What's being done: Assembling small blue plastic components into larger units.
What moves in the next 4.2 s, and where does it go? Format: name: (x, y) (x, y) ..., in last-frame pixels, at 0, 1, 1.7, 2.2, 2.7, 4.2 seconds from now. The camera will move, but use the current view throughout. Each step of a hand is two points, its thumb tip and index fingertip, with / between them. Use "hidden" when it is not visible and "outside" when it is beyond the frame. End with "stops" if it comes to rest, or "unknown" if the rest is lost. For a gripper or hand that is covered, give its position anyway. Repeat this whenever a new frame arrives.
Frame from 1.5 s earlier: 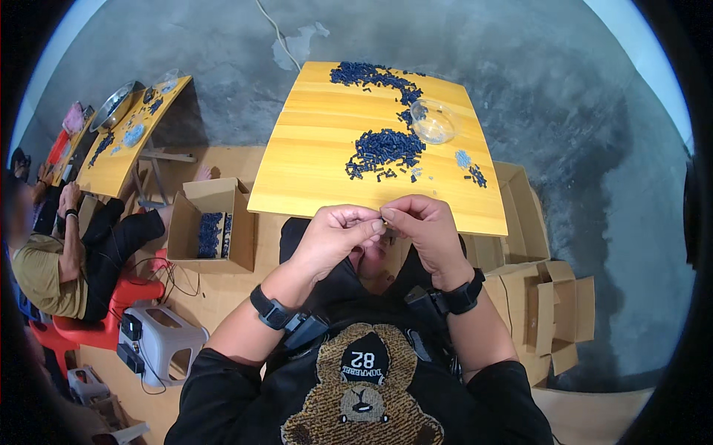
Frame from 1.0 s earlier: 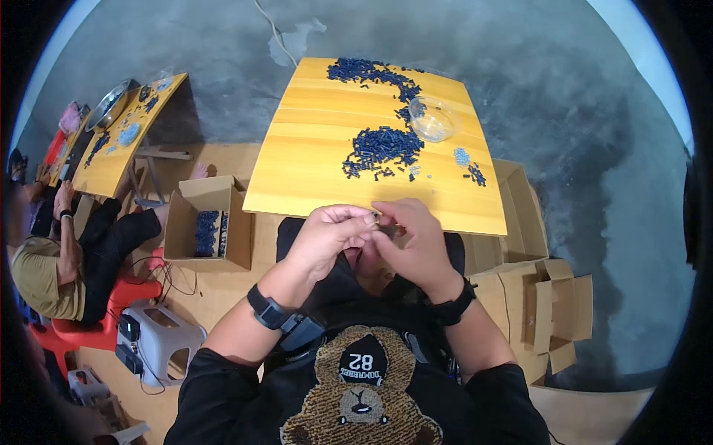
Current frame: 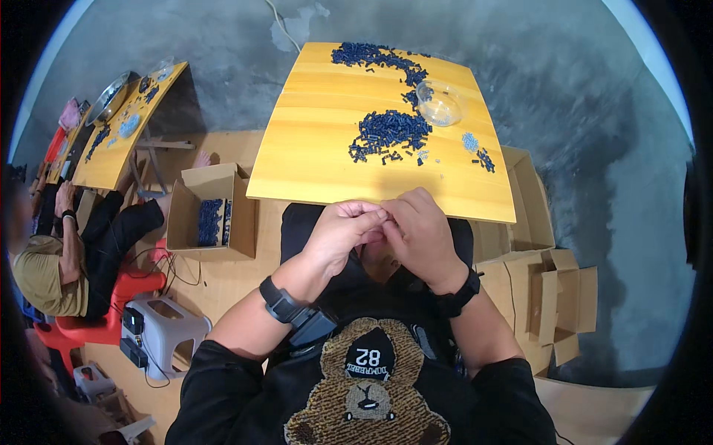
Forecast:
small dark blue plastic housing: (379, 205) (371, 200) (331, 164) (337, 159) (340, 164) (341, 164)
left hand: (384, 210)/(390, 213) (365, 198)/(369, 202) (329, 165)/(334, 166) (332, 160)/(336, 160) (337, 165)/(340, 164) (338, 166)/(342, 165)
right hand: (391, 224)/(388, 206) (462, 374)/(385, 345) (424, 375)/(368, 347) (391, 177)/(395, 176) (385, 170)/(393, 171) (388, 165)/(389, 168)

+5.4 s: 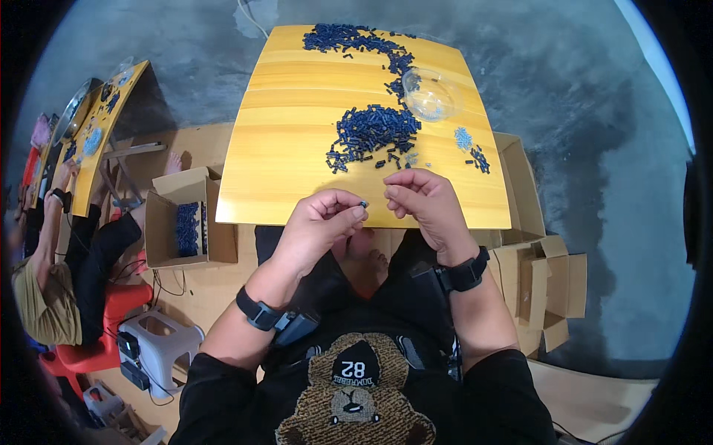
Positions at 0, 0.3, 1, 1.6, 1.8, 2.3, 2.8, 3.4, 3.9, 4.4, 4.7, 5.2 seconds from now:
small dark blue plastic housing: (363, 205) (380, 222) (389, 241) (390, 235) (390, 228) (386, 244) (384, 238) (378, 229) (375, 224) (376, 216) (372, 214) (376, 223)
left hand: (357, 210)/(361, 206) (375, 229)/(378, 224) (383, 247)/(385, 239) (387, 241)/(388, 234) (386, 234)/(387, 229) (377, 241)/(387, 243) (373, 240)/(377, 234) (374, 239)/(378, 229) (375, 233)/(376, 224) (370, 224)/(373, 217) (364, 219)/(372, 217) (371, 230)/(377, 228)
right hand: (393, 189)/(388, 181) (399, 210)/(395, 205) (405, 232)/(401, 231) (398, 225)/(396, 226) (398, 217)/(397, 218) (394, 228)/(393, 227) (387, 227)/(386, 228) (389, 219)/(388, 223) (384, 214)/(384, 216) (386, 220)/(384, 213) (376, 239)/(380, 205) (389, 239)/(381, 220)

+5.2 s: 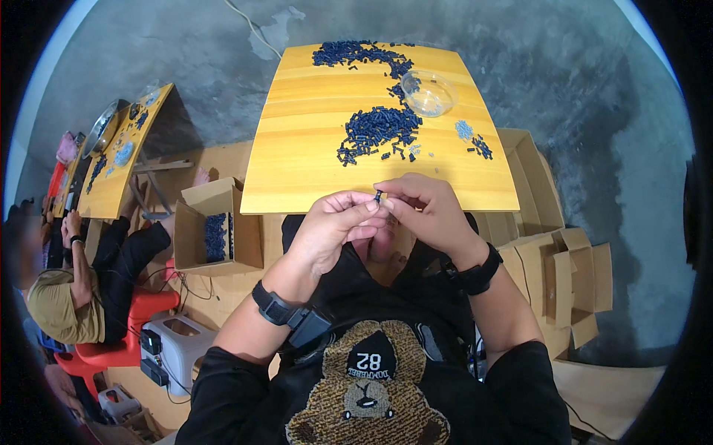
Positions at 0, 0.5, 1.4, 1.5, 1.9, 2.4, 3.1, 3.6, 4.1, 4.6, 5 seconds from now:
left hand: (373, 203)/(380, 203) (374, 207)/(376, 204) (380, 209)/(387, 211) (380, 211)/(386, 212) (377, 212)/(386, 213) (378, 222)/(385, 224) (377, 219)/(384, 221) (380, 218)/(384, 218) (379, 216)/(384, 216) (330, 230)/(337, 231) (179, 235)/(191, 236)
right hand: (389, 209)/(382, 194) (388, 205)/(385, 198) (385, 219)/(387, 202) (387, 222)/(390, 211) (385, 226)/(391, 217) (385, 230)/(394, 224) (385, 228)/(394, 224) (387, 227)/(393, 222) (386, 227)/(393, 224) (397, 223)/(403, 220) (399, 220)/(403, 217)

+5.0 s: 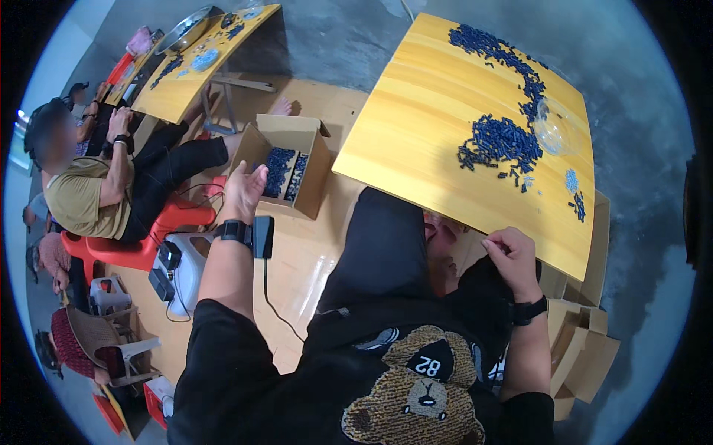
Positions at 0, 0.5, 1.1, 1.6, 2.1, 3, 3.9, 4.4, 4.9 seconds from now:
small dark blue plastic housing: hidden hidden hidden hidden hidden hidden (484, 151) (494, 175) (487, 191)
left hand: (243, 162)/(255, 167) (434, 136)/(443, 132) (460, 155)/(463, 144) (468, 149)/(468, 128) (451, 138)/(456, 137) (457, 152)/(460, 143) (454, 152)/(459, 145) (455, 155)/(459, 144) (480, 189)/(482, 183)
right hand: (488, 244)/(492, 242) (479, 243)/(482, 242) (503, 225)/(503, 227) (503, 214)/(504, 209) (501, 220)/(501, 209) (490, 151)/(491, 154) (488, 154)/(492, 155) (497, 182)/(498, 179) (490, 199)/(494, 197)

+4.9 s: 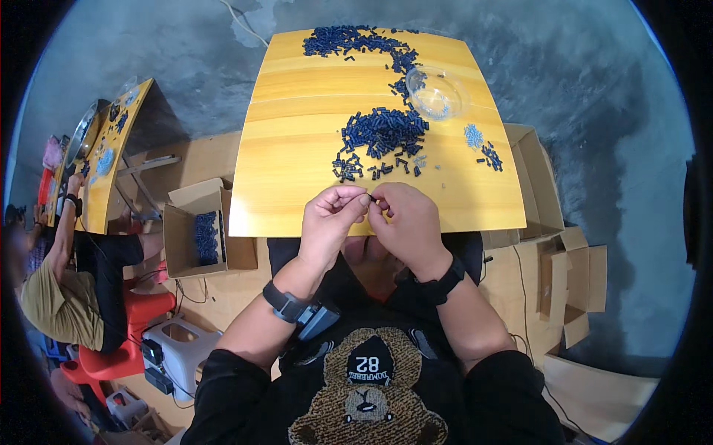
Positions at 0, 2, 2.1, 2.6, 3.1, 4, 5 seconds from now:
small dark blue plastic housing: (371, 198) (374, 218) (377, 216) (372, 221) (369, 221) (389, 241) (381, 247)
left hand: (364, 200)/(364, 192) (367, 219)/(373, 218) (368, 218)/(374, 217) (365, 225)/(371, 220) (363, 226)/(370, 221) (385, 249)/(389, 240) (375, 250)/(382, 243)
right hand: (376, 205)/(381, 201) (446, 210)/(447, 207) (459, 197)/(460, 195) (449, 182)/(447, 183) (443, 186)/(445, 186) (407, 238)/(401, 232) (391, 253)/(386, 239)

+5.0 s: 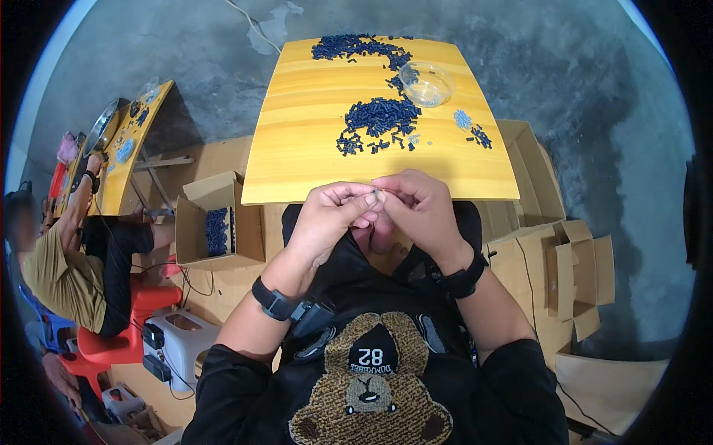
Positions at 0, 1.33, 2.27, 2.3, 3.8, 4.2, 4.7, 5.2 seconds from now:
small dark blue plastic housing: (375, 194) (373, 192) (379, 187) (379, 186) (355, 177) (363, 174) (369, 179) (378, 190)
tiny dark plastic insert: hidden hidden hidden hidden (399, 149) (373, 178) (376, 188) (390, 186)
left hand: (371, 196)/(378, 193) (368, 191)/(379, 192) (372, 186)/(380, 187) (371, 186)/(380, 187) (347, 178)/(353, 180) (359, 175)/(362, 177) (365, 182)/(369, 183) (371, 192)/(376, 188)
right hand: (384, 197)/(379, 185) (379, 205)/(376, 182) (382, 199)/(381, 183) (382, 198)/(382, 182) (404, 152)/(409, 152) (382, 183)/(385, 178) (376, 194)/(376, 188) (399, 188)/(396, 185)

